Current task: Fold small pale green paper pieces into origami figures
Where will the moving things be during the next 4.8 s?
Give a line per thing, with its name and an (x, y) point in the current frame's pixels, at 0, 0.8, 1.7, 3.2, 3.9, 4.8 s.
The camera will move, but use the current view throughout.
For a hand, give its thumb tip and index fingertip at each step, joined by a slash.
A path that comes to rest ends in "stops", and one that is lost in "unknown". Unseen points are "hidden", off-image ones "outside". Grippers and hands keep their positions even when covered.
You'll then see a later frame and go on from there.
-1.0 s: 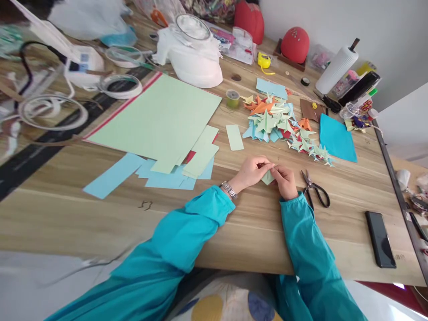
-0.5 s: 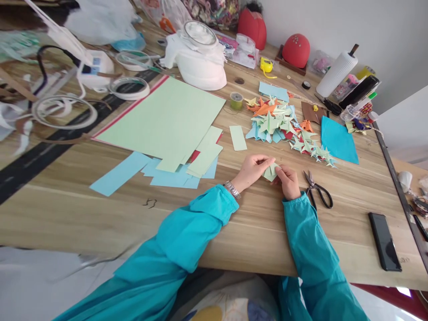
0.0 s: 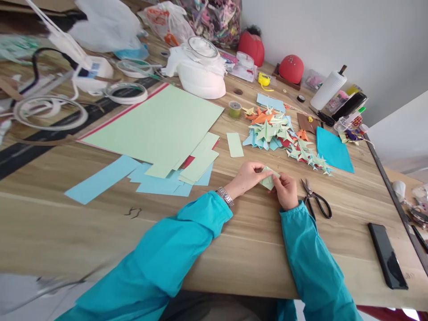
small pale green paper piece: (269, 180) (267, 183) (267, 184) (276, 179) (278, 180) (281, 180)
left hand: (274, 172)/(269, 177) (275, 171)/(264, 180) (275, 174)/(268, 179) (274, 177)/(266, 183) (273, 180)/(265, 188) (275, 183)/(275, 186)
right hand: (271, 175)/(271, 183) (270, 177)/(270, 183) (268, 176)/(267, 181) (277, 172)/(276, 177) (275, 174)/(273, 172) (281, 171)/(277, 172)

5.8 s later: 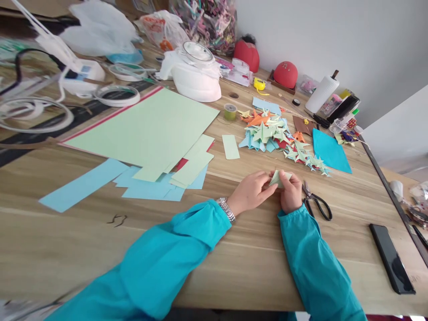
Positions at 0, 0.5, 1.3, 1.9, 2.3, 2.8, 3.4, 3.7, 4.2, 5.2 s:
small pale green paper piece: (277, 179) (276, 183) (274, 176) (274, 174) (277, 174) (276, 170) (269, 171) (268, 177) (271, 173) (267, 168)
left hand: (276, 185)/(271, 190) (277, 186)/(272, 193) (272, 177)/(265, 190) (274, 180)/(270, 187) (274, 178)/(266, 189) (271, 172)/(267, 183) (269, 167)/(269, 163) (268, 174)/(271, 169) (271, 175)/(270, 165) (265, 168)/(257, 165)
right hand: (281, 171)/(278, 176) (274, 175)/(273, 181) (283, 170)/(276, 183) (279, 171)/(275, 180) (282, 169)/(275, 179) (284, 170)/(280, 181) (272, 182)/(270, 171) (276, 176)/(276, 168) (276, 174)/(280, 176) (268, 181)/(265, 173)

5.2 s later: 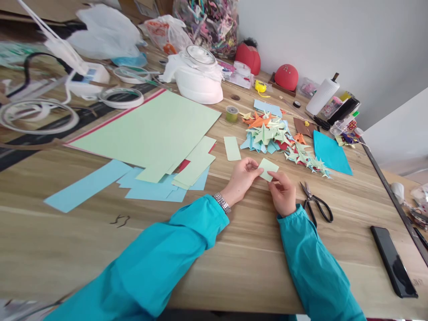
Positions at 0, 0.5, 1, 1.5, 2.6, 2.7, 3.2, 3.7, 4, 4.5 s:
left hand: (266, 170)/(258, 167) (272, 174)/(269, 173) (269, 168)/(267, 163) (270, 174)/(267, 163) (272, 180)/(271, 177) (271, 178)/(271, 177) (272, 180)/(269, 181) (273, 178)/(271, 173) (273, 181)/(273, 175) (275, 184)/(273, 178)
right hand: (269, 183)/(266, 174) (277, 180)/(276, 178) (273, 179)/(274, 174) (273, 179)/(273, 174) (272, 180)/(272, 177) (272, 179)/(273, 175) (277, 175)/(277, 176) (277, 175)/(278, 175) (277, 175)/(278, 176) (278, 174)/(284, 176)

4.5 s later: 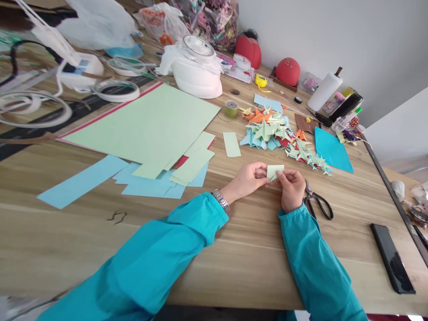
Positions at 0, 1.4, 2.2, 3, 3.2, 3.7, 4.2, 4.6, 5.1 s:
left hand: (275, 181)/(273, 175) (273, 182)/(274, 186) (273, 184)/(276, 185) (275, 182)/(271, 186) (275, 183)/(272, 185) (271, 185)/(272, 186) (279, 180)/(274, 190) (276, 181)/(272, 195) (274, 175)/(272, 188)
right hand: (278, 171)/(284, 173) (278, 171)/(282, 174) (281, 170)/(284, 173) (283, 169)/(286, 172) (283, 169)/(286, 173) (285, 169)/(288, 173) (284, 170)/(281, 174) (273, 173)/(274, 185) (280, 170)/(278, 183)

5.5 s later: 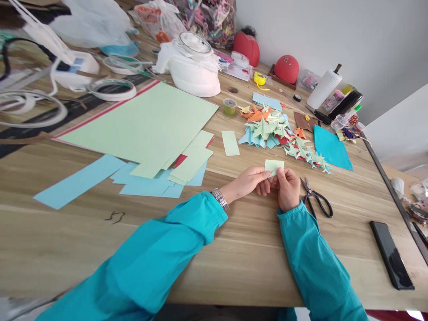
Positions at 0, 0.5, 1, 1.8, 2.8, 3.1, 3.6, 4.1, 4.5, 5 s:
left hand: (274, 172)/(270, 186) (279, 174)/(273, 186) (277, 177)/(275, 186) (274, 180)/(273, 188) (271, 173)/(270, 183) (272, 172)/(270, 182) (273, 174)/(270, 184) (271, 178)/(269, 186) (272, 179)/(270, 187) (269, 180)/(269, 187)
right hand: (280, 168)/(277, 178) (279, 168)/(275, 179) (282, 167)/(276, 181) (274, 170)/(274, 182) (281, 168)/(281, 168) (282, 169)/(286, 165) (279, 168)/(279, 171) stops

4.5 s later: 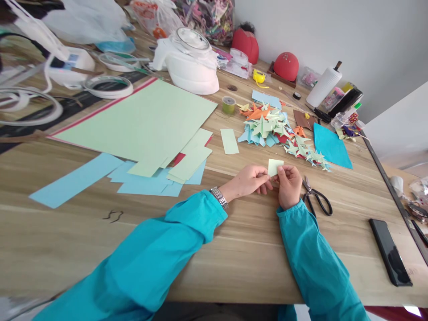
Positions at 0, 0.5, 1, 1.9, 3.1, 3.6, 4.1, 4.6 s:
small pale green paper piece: (275, 167) (275, 167) (273, 167) (270, 168) (270, 174) stops
left hand: (272, 178)/(269, 185) (269, 179)/(268, 185) (272, 177)/(270, 184) (274, 177)/(273, 183) (272, 166)/(270, 170) (269, 164)/(264, 174) (270, 163)/(264, 174) (268, 159)/(261, 174)
right hand: (279, 166)/(280, 169) (279, 166)/(282, 168) (276, 167)/(284, 166) (281, 164)/(278, 167) (261, 178)/(264, 176) stops

